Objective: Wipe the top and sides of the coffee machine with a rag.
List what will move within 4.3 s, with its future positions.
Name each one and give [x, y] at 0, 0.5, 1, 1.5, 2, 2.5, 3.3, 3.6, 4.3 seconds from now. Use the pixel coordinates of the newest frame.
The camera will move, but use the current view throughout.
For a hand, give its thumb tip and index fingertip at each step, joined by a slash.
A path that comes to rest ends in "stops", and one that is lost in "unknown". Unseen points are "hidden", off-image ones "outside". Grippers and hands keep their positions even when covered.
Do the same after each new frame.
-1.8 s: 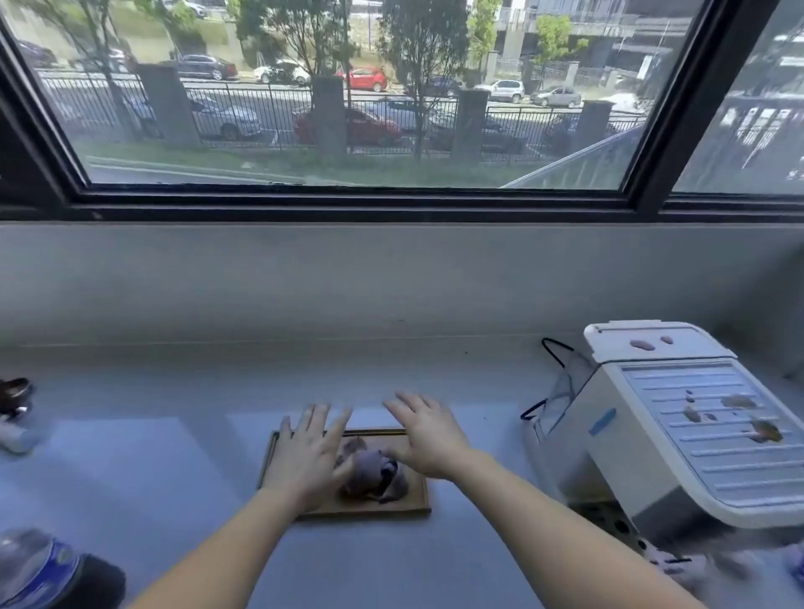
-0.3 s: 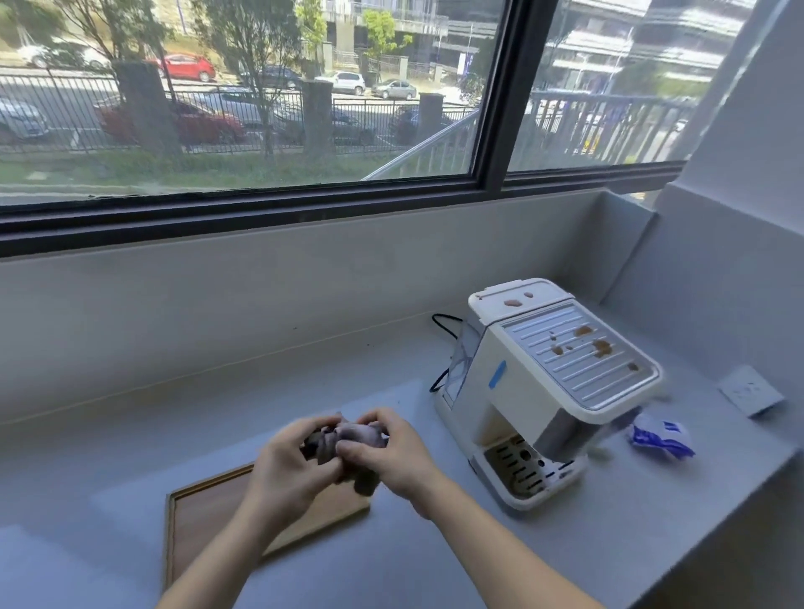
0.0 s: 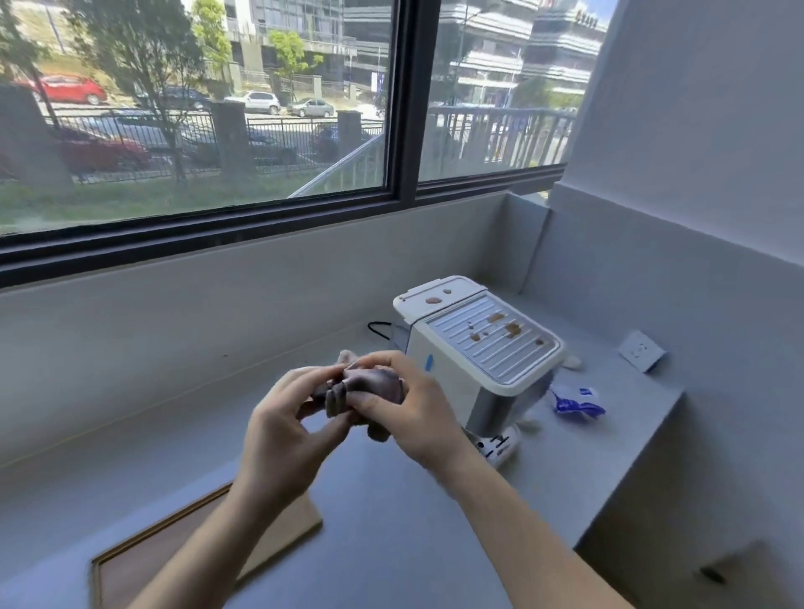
gray-brown rag: [363, 392] [567, 306] [541, 343] [547, 327] [540, 337] [518, 323] [542, 280] [512, 322] [491, 320]
left hand: [352, 416]/[347, 371] [538, 346]/[531, 310] [522, 367]/[513, 364] [513, 359]/[514, 370] stops
right hand: [349, 394]/[357, 370] [557, 311]/[556, 287] [533, 353]/[530, 336] [539, 333]/[547, 330] [537, 347]/[532, 340] [513, 334]/[507, 324] [538, 270]/[534, 255] [506, 333]/[498, 320] [496, 331]/[481, 325]

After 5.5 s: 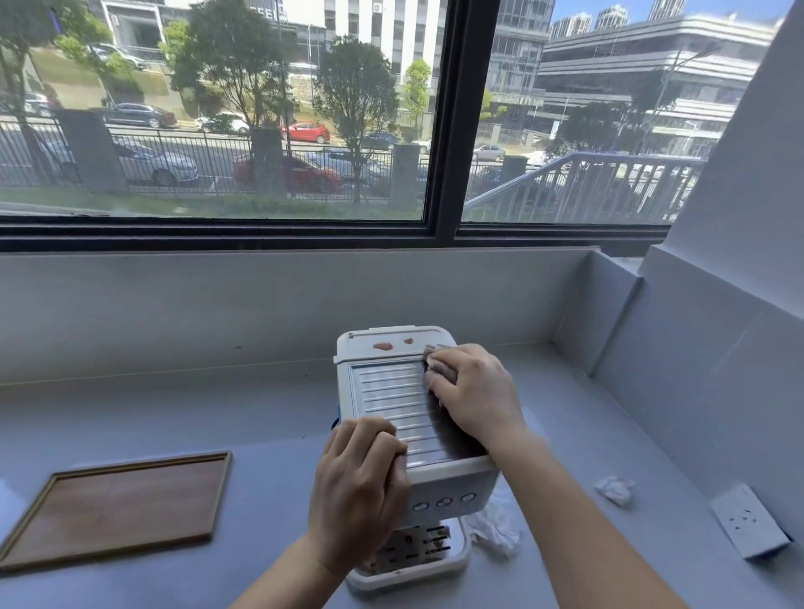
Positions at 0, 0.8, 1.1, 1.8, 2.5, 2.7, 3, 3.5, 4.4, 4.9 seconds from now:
gray-brown rag: [438, 365] [448, 425] [417, 366] [419, 355] [397, 343] [406, 336] [412, 327] [418, 344] [419, 332] [410, 363]
left hand: [396, 447]/[395, 456] [390, 444]/[389, 396] [393, 446]/[389, 396] [432, 430]/[403, 386] [433, 428]/[403, 371] [432, 429]/[403, 375] [431, 429]/[403, 375] [432, 433]/[405, 375] [432, 431]/[405, 381] [420, 405]/[405, 360]
right hand: [432, 370]/[427, 362] [444, 446]/[434, 422] [408, 374]/[401, 363] [416, 363]/[414, 355] [395, 352]/[390, 346] [403, 339]/[395, 331] [408, 327]/[402, 329] [418, 349]/[407, 350] [414, 333]/[411, 330] [424, 339]/[420, 319]

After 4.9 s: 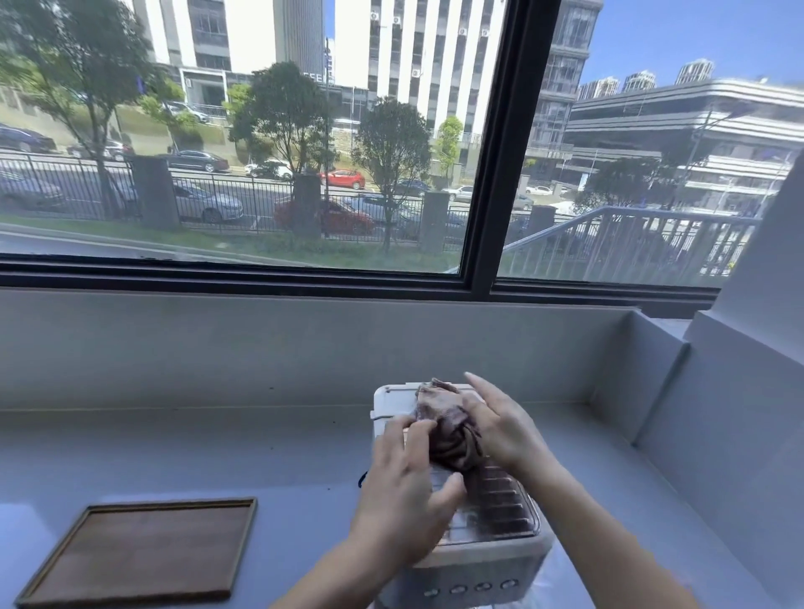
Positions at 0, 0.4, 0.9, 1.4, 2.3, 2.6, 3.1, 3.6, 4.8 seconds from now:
gray-brown rag: [448, 426] [460, 411] [454, 405] [435, 388] [395, 409] [409, 445] [463, 493] [491, 440] [545, 535]
left hand: [460, 474]/[444, 423] [462, 416]/[458, 406] [457, 409]/[455, 399] [439, 391]/[442, 388] [404, 433]/[414, 411] [417, 475]/[426, 453] [446, 462]/[460, 421] [459, 469]/[427, 429] [456, 475]/[431, 449]
right hand: [463, 400]/[458, 378] [490, 452]/[495, 417] [454, 463]/[472, 419] [455, 458]/[470, 418] [471, 450]/[474, 421] [475, 452]/[470, 429] [461, 451]/[456, 423] [488, 442]/[492, 434] [548, 512]/[533, 484]

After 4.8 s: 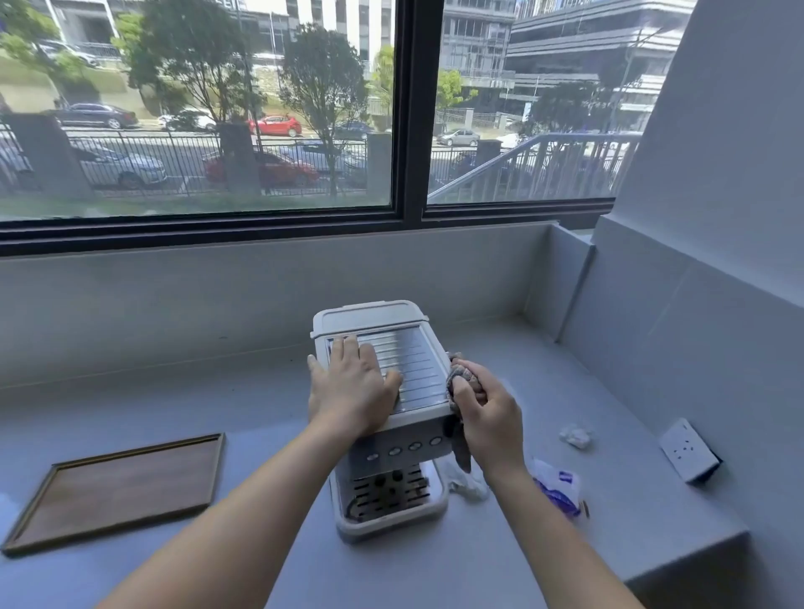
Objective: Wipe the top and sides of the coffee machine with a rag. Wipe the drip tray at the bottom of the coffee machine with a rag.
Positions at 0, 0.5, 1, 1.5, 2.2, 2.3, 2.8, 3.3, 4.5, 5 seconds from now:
gray-brown rag: [461, 399] [448, 443] [481, 470] [456, 431] [470, 443] [491, 445] [490, 496] [460, 500] [461, 550] [469, 524]
left hand: [388, 368]/[368, 354] [384, 368]/[366, 353] [368, 369]/[367, 366] [367, 366]/[368, 365] [366, 366]/[370, 364] [366, 366]/[370, 364] [341, 394]/[342, 376] [342, 411]/[338, 384] [365, 520]/[324, 489] [362, 522]/[328, 490]
right hand: [461, 381]/[451, 364] [445, 436]/[463, 415] [481, 437]/[481, 428] [447, 425]/[461, 395] [464, 407]/[471, 397] [488, 407]/[495, 399] [483, 445]/[485, 437] [449, 464]/[462, 461] [450, 573]/[442, 518] [455, 529]/[454, 495]

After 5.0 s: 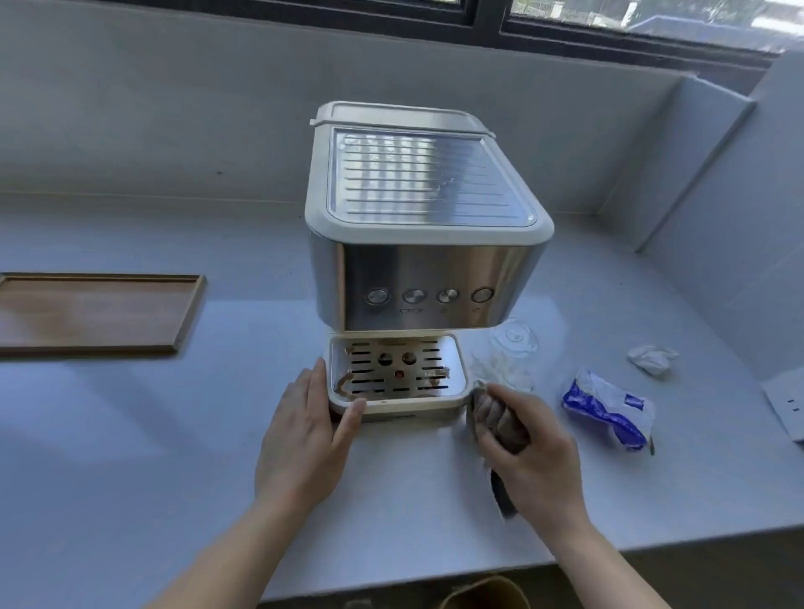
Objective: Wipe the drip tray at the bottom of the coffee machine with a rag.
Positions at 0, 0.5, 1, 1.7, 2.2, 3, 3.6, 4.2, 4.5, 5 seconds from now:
gray-brown rag: [498, 429] [452, 404] [468, 364] [418, 356] [425, 360] [389, 349] [341, 352] [375, 347] [422, 354] [414, 367]
right hand: [476, 432]/[484, 390] [448, 414]/[433, 389] [458, 330]/[465, 337] [415, 367]/[409, 350] [432, 370]/[420, 353] [397, 347]/[387, 346] [343, 344]/[337, 346] [380, 344]/[376, 346] [426, 341]/[427, 342] [426, 384]/[416, 366]

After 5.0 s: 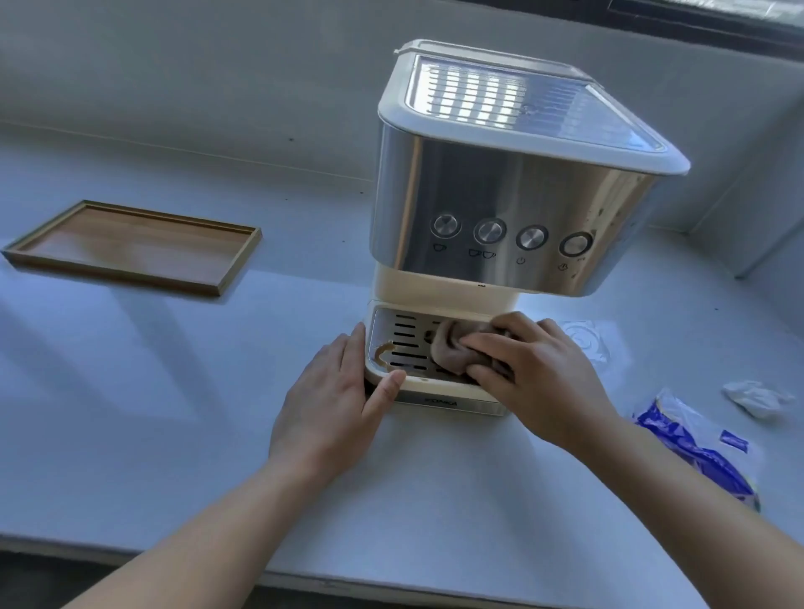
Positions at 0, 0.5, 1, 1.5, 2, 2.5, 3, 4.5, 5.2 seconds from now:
gray-brown rag: [462, 348] [463, 356] [395, 350] [402, 327] [363, 350] [370, 361] [478, 385] [469, 329] [433, 400]
left hand: [395, 369]/[361, 319] [393, 378]/[362, 317] [389, 373]/[359, 318] [384, 385]/[369, 328] [375, 384]/[369, 337] [336, 386]/[356, 358] [359, 367]/[369, 346] [364, 364]/[368, 348] [367, 365]/[363, 348]
right hand: [475, 369]/[464, 347] [470, 374]/[455, 360] [391, 368]/[380, 348] [398, 336]/[388, 319] [363, 365]/[353, 349] [365, 384]/[364, 374] [485, 407]/[478, 408] [476, 339]/[470, 338] [445, 430]/[431, 425]

